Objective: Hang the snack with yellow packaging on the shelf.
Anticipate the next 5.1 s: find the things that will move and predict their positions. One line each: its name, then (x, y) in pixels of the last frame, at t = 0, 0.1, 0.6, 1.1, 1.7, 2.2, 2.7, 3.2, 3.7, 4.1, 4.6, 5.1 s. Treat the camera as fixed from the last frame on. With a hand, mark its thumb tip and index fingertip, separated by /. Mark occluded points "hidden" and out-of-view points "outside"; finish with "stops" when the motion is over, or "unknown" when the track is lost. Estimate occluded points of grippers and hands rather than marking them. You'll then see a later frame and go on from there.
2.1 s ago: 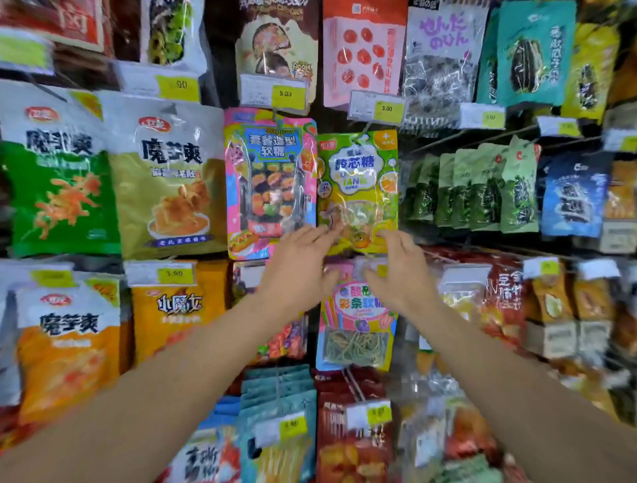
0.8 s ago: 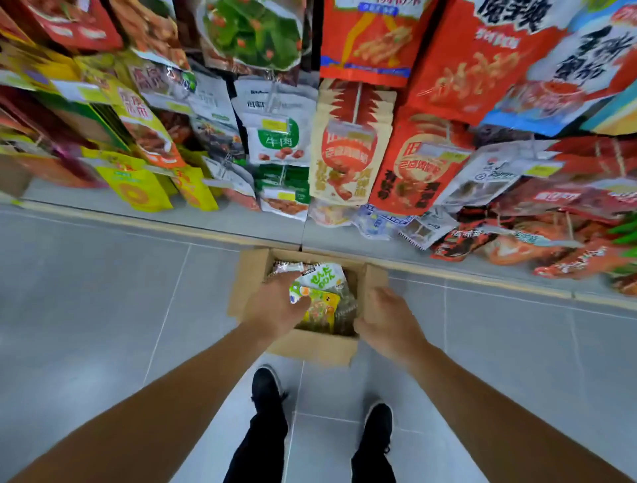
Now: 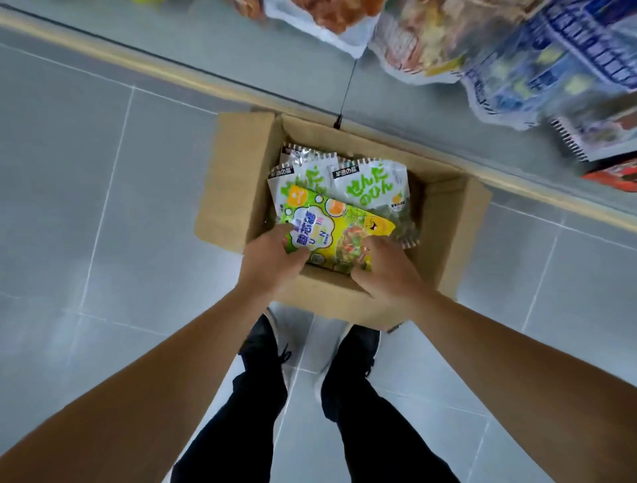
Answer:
yellow-green Suanxin Tang candy bag: (336, 231) (332, 228) (328, 236) (378, 210) hidden hidden hidden hidden hidden hidden hidden hidden
left hand: (303, 246)/(293, 222) (306, 242)/(295, 223) (302, 234)/(291, 220) (354, 229)/(351, 223) unknown
right hand: (356, 270)/(362, 241) (351, 261)/(355, 236) (346, 228)/(353, 223) (406, 222)/(400, 217) unknown

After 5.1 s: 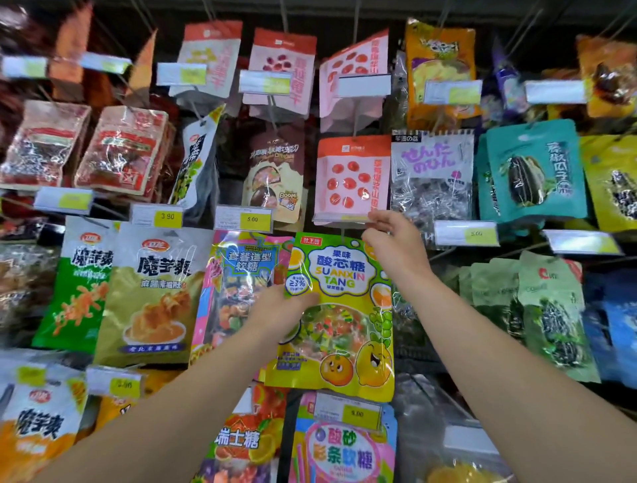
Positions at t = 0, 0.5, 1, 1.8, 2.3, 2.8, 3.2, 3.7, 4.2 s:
left hand: (319, 291)/(311, 293) (317, 300)/(300, 299) (327, 354)/(341, 314) (322, 352)/(340, 308) (337, 349)/(350, 301) (283, 324)/(279, 291) (223, 334)/(217, 279) (177, 309)/(166, 279) (131, 278)/(128, 283)
right hand: (364, 233)/(366, 215) (346, 334)/(374, 284) (362, 337)/(378, 293) (373, 342)/(379, 344) (379, 336)/(381, 337) (345, 318)/(352, 296) (272, 331)/(284, 292) (258, 324)/(274, 292) (190, 315)/(199, 285)

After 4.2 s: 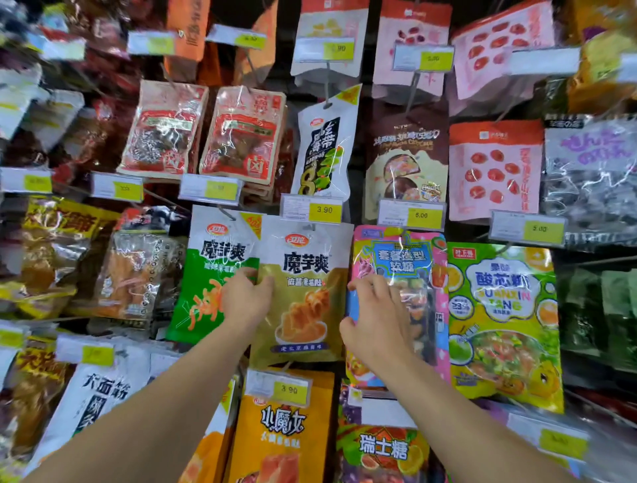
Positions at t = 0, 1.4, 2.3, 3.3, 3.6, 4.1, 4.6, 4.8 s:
gold and white konjac snack bag: (303, 291) (296, 290) (292, 287) (277, 289) (273, 286) (268, 286) (254, 285) (237, 282)
left hand: (271, 274)/(264, 278) (262, 292)/(259, 300) (260, 306)/(259, 307) (257, 301)/(261, 306) (257, 308)/(257, 308) (257, 315)/(255, 316) (250, 309)/(249, 311) (233, 319)/(234, 305)
right hand: (349, 317)/(351, 284) (333, 338)/(344, 302) (323, 338)/(340, 305) (321, 335)/(359, 292) (316, 331)/(356, 290) (312, 332)/(344, 295) (310, 335)/(340, 298) (291, 354)/(318, 314)

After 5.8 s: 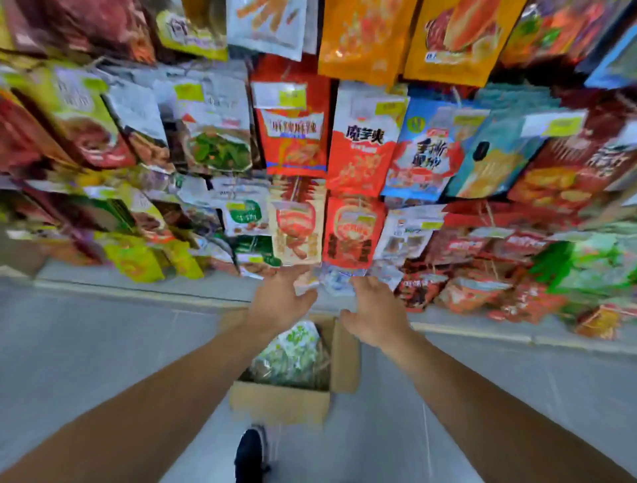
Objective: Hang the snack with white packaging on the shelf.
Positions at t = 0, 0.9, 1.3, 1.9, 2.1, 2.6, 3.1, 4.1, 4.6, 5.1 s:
white candy bag with green lettering: (302, 349) (302, 349) (296, 349) (300, 355) (293, 348) (273, 322) (412, 339) outside outside outside
left hand: (314, 290)/(308, 265) (264, 356)/(265, 349) (285, 358)/(281, 354) (286, 355)/(285, 355) (278, 347)/(276, 346) (250, 320)/(251, 315) (378, 336)/(372, 330) outside outside outside
right hand: (342, 312)/(352, 283) (293, 368)/(300, 357) (303, 357)/(315, 347) (303, 356)/(312, 354) (296, 351)/(306, 348) (276, 327)/(292, 323) (426, 359)/(447, 353) outside outside outside

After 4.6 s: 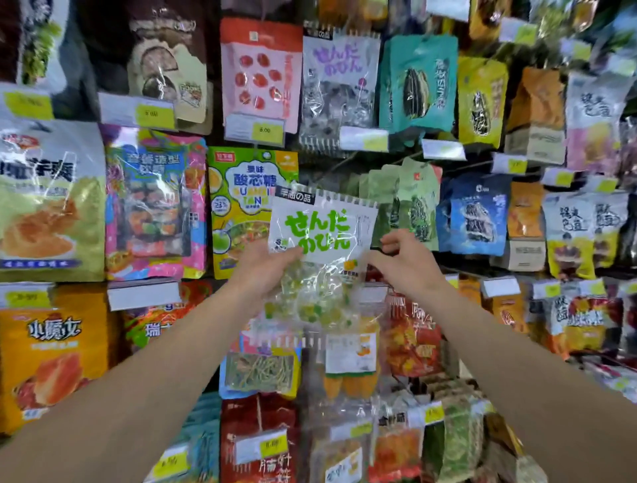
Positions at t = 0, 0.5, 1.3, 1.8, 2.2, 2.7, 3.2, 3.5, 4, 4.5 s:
white candy bag with green lettering: (317, 267) (334, 233) (343, 216) (357, 210) (362, 218) (367, 205) (364, 210) (361, 212) (365, 211) (359, 209)
left hand: (303, 245)/(299, 246) (318, 218)/(316, 223) (327, 197)/(322, 202) (337, 188)/(332, 191) (339, 199)/(340, 200) (342, 183)/(337, 185) (340, 187)/(333, 192) (337, 194)/(333, 198) (336, 191)/(317, 208) (334, 226)/(320, 192)
right hand: (361, 249)/(378, 238) (366, 184)/(370, 164) (386, 122)/(382, 123) (384, 118)/(379, 121) (385, 120)/(380, 121) (385, 119)/(380, 121) (385, 122)/(380, 121) (382, 153)/(383, 130) (362, 233)/(378, 201) (350, 231)/(363, 203)

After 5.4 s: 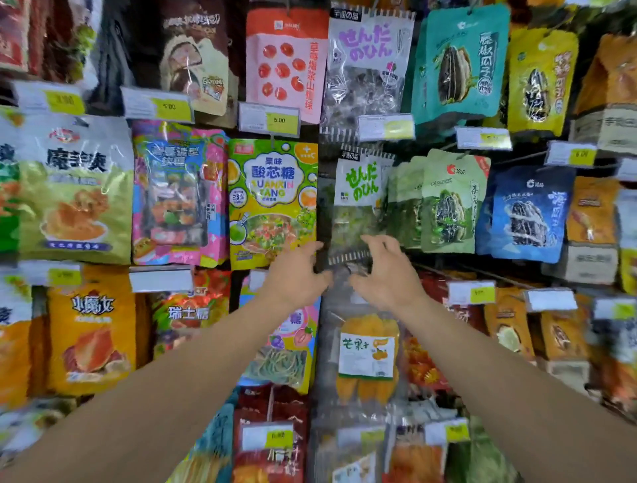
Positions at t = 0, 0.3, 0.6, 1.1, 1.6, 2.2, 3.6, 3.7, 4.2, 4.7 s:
left hand: (330, 269)/(320, 240) (294, 394)/(281, 358) outside unknown
right hand: (350, 276)/(364, 237) (323, 406)/(337, 350) outside unknown

